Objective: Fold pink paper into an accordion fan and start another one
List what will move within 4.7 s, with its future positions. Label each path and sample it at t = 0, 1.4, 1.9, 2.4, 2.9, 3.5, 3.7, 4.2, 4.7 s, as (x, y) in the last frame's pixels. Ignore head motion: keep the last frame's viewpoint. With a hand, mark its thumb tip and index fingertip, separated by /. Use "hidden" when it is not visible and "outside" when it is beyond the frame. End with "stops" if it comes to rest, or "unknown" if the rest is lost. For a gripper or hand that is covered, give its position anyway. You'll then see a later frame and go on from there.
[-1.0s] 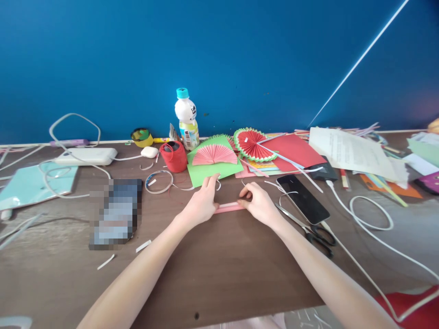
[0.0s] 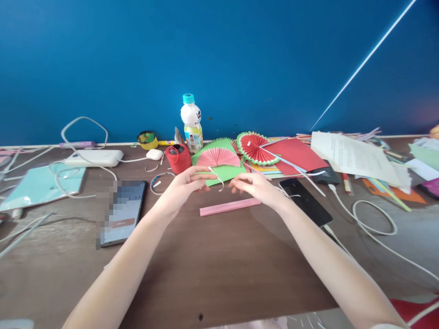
thin white tape strip: (219, 178) (218, 193) (219, 202) (216, 205) stops
left hand: (209, 182)/(212, 172) (209, 182)/(213, 185) (210, 202)/(210, 207) (207, 207)/(206, 208) (203, 208)/(206, 212) (202, 209)/(205, 212) (202, 210)/(204, 211) (204, 210)/(201, 208) (200, 210)/(198, 209)
right hand: (232, 184)/(231, 190) (228, 200)/(225, 202) (231, 200)/(226, 202) (228, 204)/(229, 207) (229, 206)/(230, 208) (228, 206)/(230, 208) (227, 206)/(229, 208) (226, 207)/(234, 205) (234, 207)/(239, 203)

